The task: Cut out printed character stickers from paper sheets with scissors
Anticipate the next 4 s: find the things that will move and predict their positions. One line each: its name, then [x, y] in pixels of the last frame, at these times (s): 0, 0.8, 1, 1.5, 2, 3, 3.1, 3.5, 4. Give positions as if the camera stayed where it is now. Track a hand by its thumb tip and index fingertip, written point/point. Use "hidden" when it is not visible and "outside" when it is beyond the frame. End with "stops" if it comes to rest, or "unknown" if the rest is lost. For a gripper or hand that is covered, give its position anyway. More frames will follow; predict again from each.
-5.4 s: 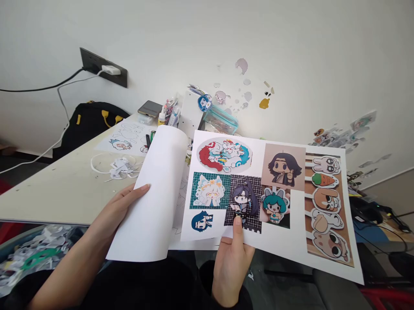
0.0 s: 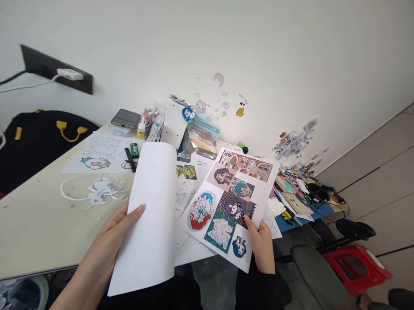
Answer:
stack of white line-art sheets: [154, 215] [149, 221] [149, 220] [152, 221] [152, 229] [119, 286] stops
color-printed character sheets: [232, 203] [207, 207] [207, 207] [224, 197] [217, 194] [191, 195] [191, 195] [190, 195] [184, 199]
left hand: [153, 203]/[144, 195] [144, 205]/[144, 193] [144, 205]/[144, 193] [151, 204]/[145, 192] [151, 205]/[164, 208] [166, 217]/[167, 223] [166, 218]/[166, 225] [165, 218]/[166, 225] [165, 216]/[165, 221]
right hand: [246, 215]/[243, 212] [223, 206]/[222, 208] [224, 206]/[222, 208] [241, 201]/[240, 201] [242, 195]/[238, 193] [217, 194]/[215, 194] [217, 194]/[215, 194] [216, 195]/[214, 194] [247, 195]/[237, 194]

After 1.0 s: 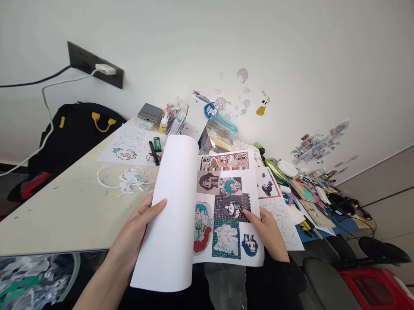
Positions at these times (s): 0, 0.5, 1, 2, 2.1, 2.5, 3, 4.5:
stack of white line-art sheets: [173, 214] [176, 215] [176, 223] [149, 275] stops
color-printed character sheets: [226, 207] [243, 198] [238, 194] [215, 193] [215, 193] [214, 193] [208, 196] [195, 197]
sheet with faint bunny outlines: [283, 220] [283, 220] [283, 220] [283, 220] [283, 220] [283, 220] [283, 220] [259, 202]
left hand: [171, 199]/[168, 187] [178, 199]/[169, 186] [177, 200]/[187, 204] [192, 214]/[191, 219] [192, 214]/[190, 221] [191, 214]/[189, 221] [190, 213]/[188, 217] [197, 217]/[177, 207]
right hand: [245, 208]/[241, 209] [263, 205]/[260, 205] [268, 199]/[261, 196] [242, 196]/[238, 195] [243, 196]/[238, 196] [242, 197]/[238, 195] [274, 201]/[259, 197] [258, 233]/[258, 214]

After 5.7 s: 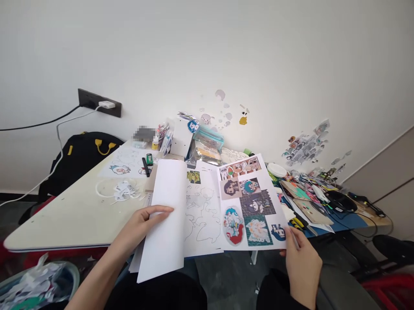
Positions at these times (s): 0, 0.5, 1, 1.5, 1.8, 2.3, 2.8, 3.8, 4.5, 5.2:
color-printed character sheets: [251, 205] [256, 207] [250, 209] [238, 218] stops
left hand: [172, 211]/[173, 212] [172, 212]/[173, 211] [171, 213]/[172, 210] [170, 209]/[156, 190] [161, 202]/[164, 195] [162, 203]/[167, 198] [156, 202]/[159, 196] [161, 202]/[161, 199] [159, 203]/[159, 198] [152, 199]/[161, 196]
right hand: [287, 230]/[285, 232] [293, 237]/[292, 237] [284, 238]/[283, 240] [166, 244]/[184, 210] [167, 236]/[181, 206] [205, 220]/[210, 210] [154, 243]/[170, 208] [199, 223]/[198, 213] [220, 232]/[220, 223] [161, 244]/[176, 210]

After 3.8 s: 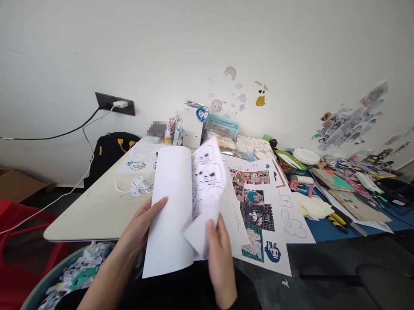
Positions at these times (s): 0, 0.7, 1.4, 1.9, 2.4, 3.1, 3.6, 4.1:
left hand: [170, 198]/[172, 193] [167, 198]/[170, 192] [161, 194]/[172, 190] [166, 199]/[171, 194] [149, 191]/[157, 178] [168, 199]/[167, 187] [164, 199]/[166, 193] [157, 196]/[173, 199]
right hand: [211, 220]/[210, 207] [236, 229]/[237, 218] [173, 240]/[186, 206] [168, 236]/[182, 206] [156, 248]/[179, 207] [219, 221]/[209, 204] [233, 220]/[218, 199] [171, 242]/[181, 211]

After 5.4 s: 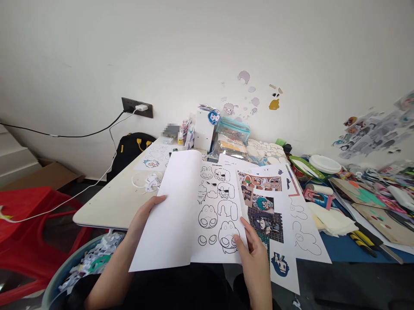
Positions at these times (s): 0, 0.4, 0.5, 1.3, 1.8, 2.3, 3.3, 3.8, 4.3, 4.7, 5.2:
right hand: [237, 231]/[240, 218] [238, 229]/[241, 217] [238, 228]/[241, 216] [240, 228]/[242, 216] [244, 228]/[243, 217] [238, 232]/[233, 212] [249, 233]/[243, 224] [252, 234]/[251, 223] [169, 250]/[184, 210] [179, 242]/[188, 210] [205, 230]/[211, 213]

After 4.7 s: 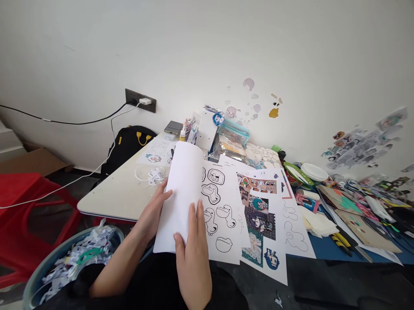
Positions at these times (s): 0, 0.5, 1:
left hand: [174, 187]/[172, 175] [181, 192]/[180, 181] [178, 192]/[180, 183]
right hand: [183, 233]/[194, 204] [209, 223]/[213, 209] [240, 228]/[242, 219]

